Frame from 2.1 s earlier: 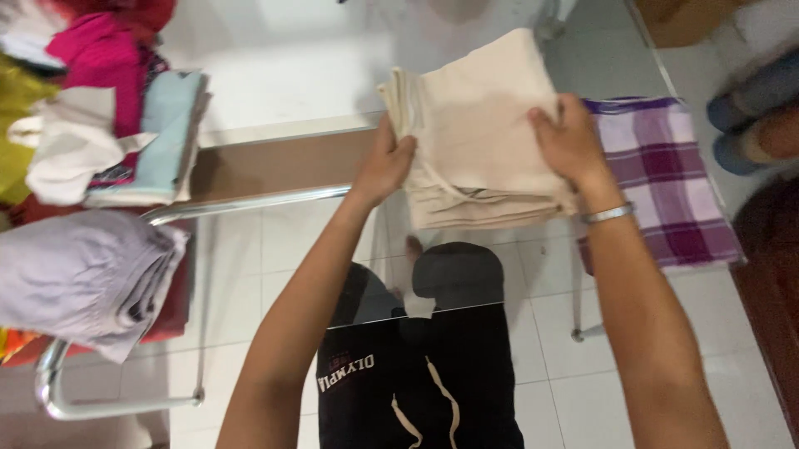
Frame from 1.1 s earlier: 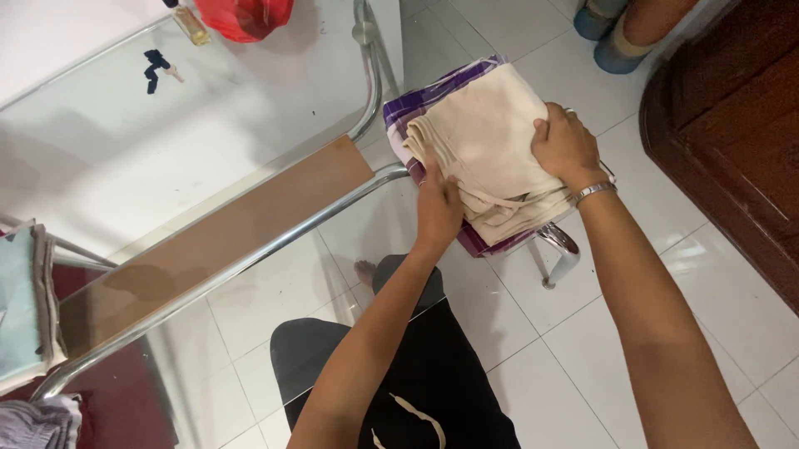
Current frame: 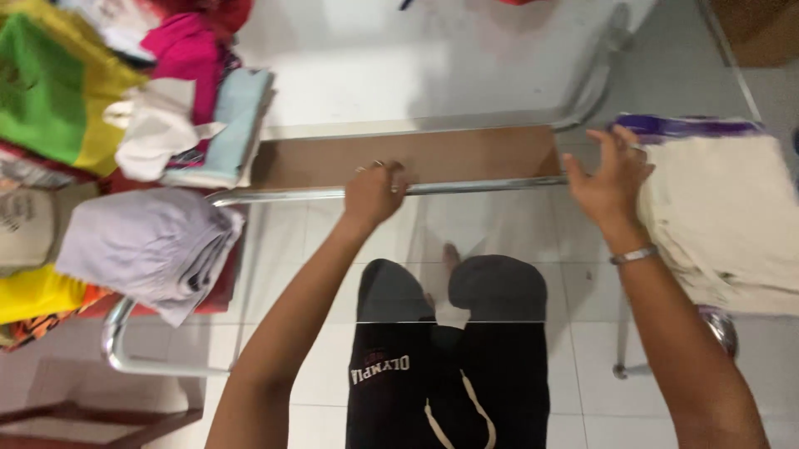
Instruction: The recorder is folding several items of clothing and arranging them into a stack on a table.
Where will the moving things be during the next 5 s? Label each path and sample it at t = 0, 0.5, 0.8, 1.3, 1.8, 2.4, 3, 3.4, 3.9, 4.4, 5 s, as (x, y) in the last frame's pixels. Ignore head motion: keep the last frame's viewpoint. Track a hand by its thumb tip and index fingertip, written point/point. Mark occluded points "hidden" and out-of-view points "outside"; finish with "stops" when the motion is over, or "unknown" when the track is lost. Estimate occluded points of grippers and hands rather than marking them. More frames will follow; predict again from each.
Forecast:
small white top: (156, 125) (164, 122) (156, 119) (229, 120) (388, 129) (434, 130) (428, 186) (412, 199) stops
left hand: (404, 183)/(400, 168) (214, 152)/(181, 125) (165, 125)/(151, 121) (85, 43)/(119, 21) (344, 140)/(310, 121) (388, 160)/(387, 157) (334, 185)/(338, 186) (356, 185)/(349, 163) (380, 238)/(379, 212) (367, 225)/(366, 222) (350, 219)/(353, 206)
right hand: (568, 160)/(591, 138) (313, 165)/(306, 137) (275, 178)/(262, 148) (302, 145)/(306, 120) (445, 94)/(429, 77) (495, 45)/(490, 33) (501, 122)/(498, 122) (483, 160)/(497, 132) (470, 225)/(468, 196) (483, 200)/(485, 192) (493, 213)/(497, 201)

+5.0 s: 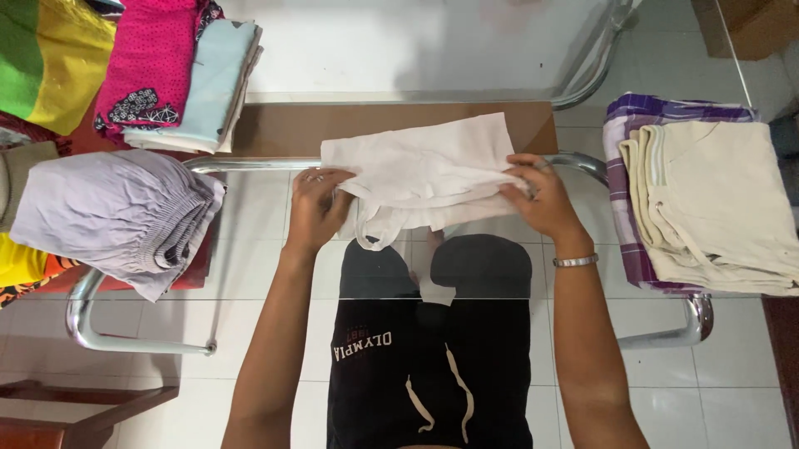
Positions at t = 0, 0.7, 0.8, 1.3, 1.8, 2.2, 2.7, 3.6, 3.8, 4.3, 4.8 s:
small white top: (422, 172) (432, 172) (430, 170) (430, 176) (439, 179) (456, 179) (425, 186) (436, 213) (489, 211) (730, 203) (714, 206)
left hand: (351, 195)/(354, 181) (354, 200)/(348, 193) (357, 210)/(351, 200) (362, 183)/(333, 161) (389, 194)/(357, 164) (379, 184)/(350, 159) (369, 178)/(401, 183) (396, 215)/(412, 194) (440, 222)/(451, 196) (669, 211)/(663, 169) (658, 212)/(653, 170)
right hand: (500, 190)/(504, 178) (521, 168)/(528, 161) (522, 179)/(523, 169) (526, 169)/(548, 153) (495, 197)/(517, 185) (546, 155)/(568, 138) (409, 237)/(378, 198) (476, 169)/(449, 183) (529, 150)/(498, 158) (770, 141)/(736, 168) (731, 165)/(735, 164)

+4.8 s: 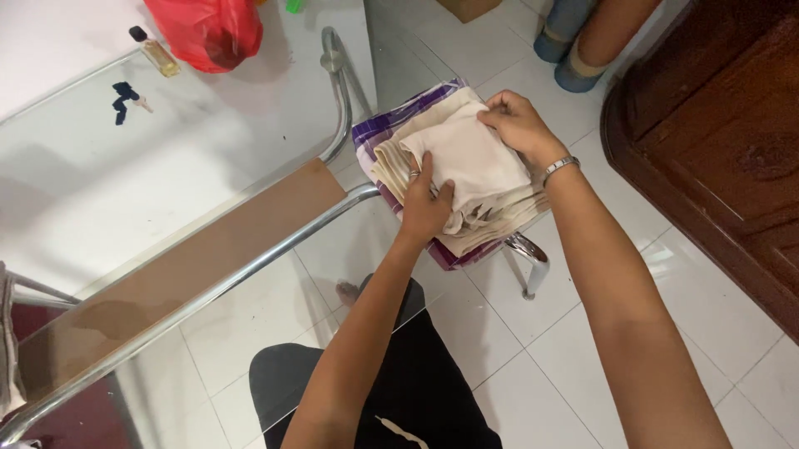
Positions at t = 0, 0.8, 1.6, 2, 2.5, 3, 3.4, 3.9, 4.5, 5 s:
small white top: (468, 162) (451, 159) (368, 210) stops
lavender trousers: outside outside outside outside (158, 357) (233, 286) (246, 242) (276, 259) stops
left hand: (451, 182)/(427, 153) (467, 192)/(448, 167) (181, 330)/(148, 314) outside (6, 445)/(32, 399) (100, 360)/(154, 318) (5, 418)/(40, 375) (118, 377)/(120, 355) (133, 365)/(108, 343) (128, 365)/(96, 343)
right hand: (477, 116)/(483, 112) (439, 158)/(457, 117) (249, 278)/(232, 250) (135, 420)/(105, 415) (69, 436)/(38, 347) (165, 297)/(161, 292) (245, 186)/(238, 187) (315, 144)/(308, 158) (322, 226)/(303, 169) (321, 220)/(308, 175)

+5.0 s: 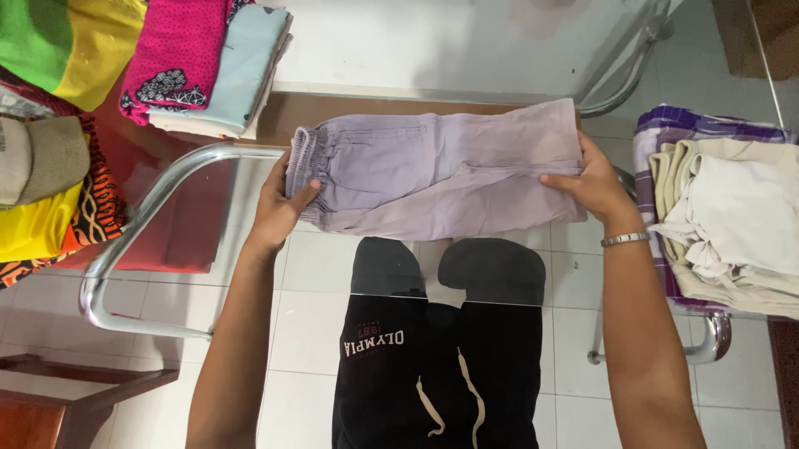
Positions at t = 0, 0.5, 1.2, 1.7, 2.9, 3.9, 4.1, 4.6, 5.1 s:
lavender trousers: (437, 172) (436, 169) (440, 171) (418, 170) (364, 166) (355, 175) (354, 184) (372, 181) (676, 161)
left hand: (317, 182)/(302, 146) (316, 182)/(296, 139) (304, 174)/(295, 144) (304, 173)/(285, 146) (289, 154)/(301, 162) (291, 174)/(285, 136) (296, 170)/(301, 156) (312, 160)/(318, 161) (557, 139)/(563, 97)
right hand: (541, 179)/(556, 130) (549, 163)/(565, 129) (551, 161)/(560, 133) (490, 135)/(512, 99) (296, 213)/(299, 161) (374, 181)/(397, 140) (390, 172)/(430, 136) (441, 170)/(449, 151) (726, 173)/(772, 166)

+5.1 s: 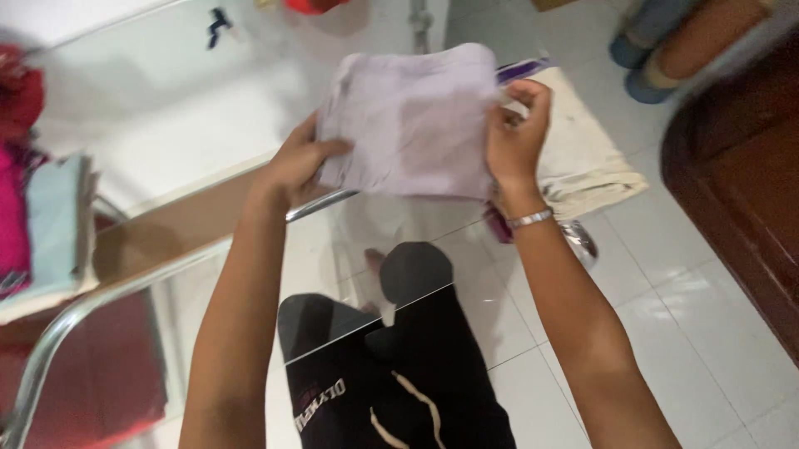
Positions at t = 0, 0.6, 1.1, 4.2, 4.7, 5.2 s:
lavender trousers: (412, 125) (550, 130) (544, 123) hidden hidden hidden
blue, white and black garment: hidden hidden hidden outside outside (58, 259)
coral red floral cloth: hidden hidden hidden outside outside (55, 240)
off-white shirt: hidden hidden hidden outside outside (74, 284)
left hand: (348, 146)/(343, 111) (494, 91)/(501, 65) (530, 135)/(527, 104) unknown
right hand: (491, 107)/(513, 87) (576, 179)/(591, 172) (533, 142)/(566, 104) outside outside outside

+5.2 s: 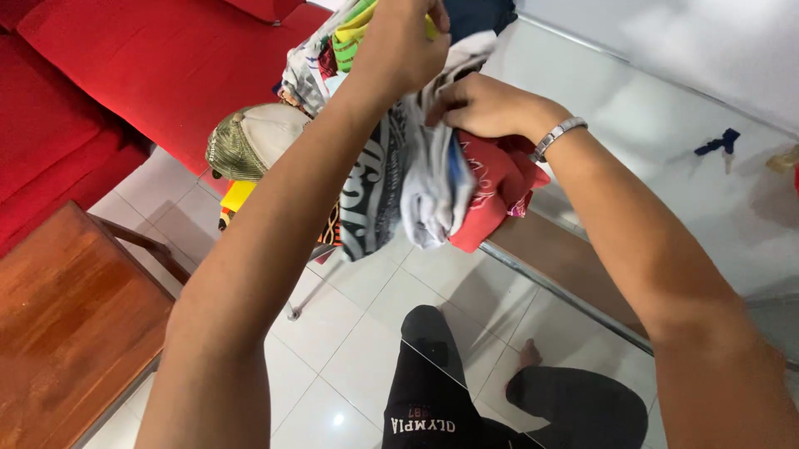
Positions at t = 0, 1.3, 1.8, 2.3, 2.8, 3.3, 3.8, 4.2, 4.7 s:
blue, white and black garment: (457, 175) hidden hidden outside (635, 341) (632, 353) (629, 363) (706, 379) (796, 391)
coral red floral cloth: (497, 187) (533, 244) (553, 217) (538, 183) (543, 147) (597, 174) stops
off-white shirt: (427, 181) (374, 189) (392, 146) stops
light blue printed shirt: (372, 193) (314, 197) stops
green and yellow cloth: (368, 27) outside stops
left hand: (442, 29)/(439, 18) (435, 128)/(434, 71) (547, 264)/(557, 171) (504, 209)/(526, 160) (517, 158)/(528, 119) (575, 308)/(581, 267) (543, 316)/(547, 293) (596, 314)/(589, 302) (568, 284)/(564, 254)

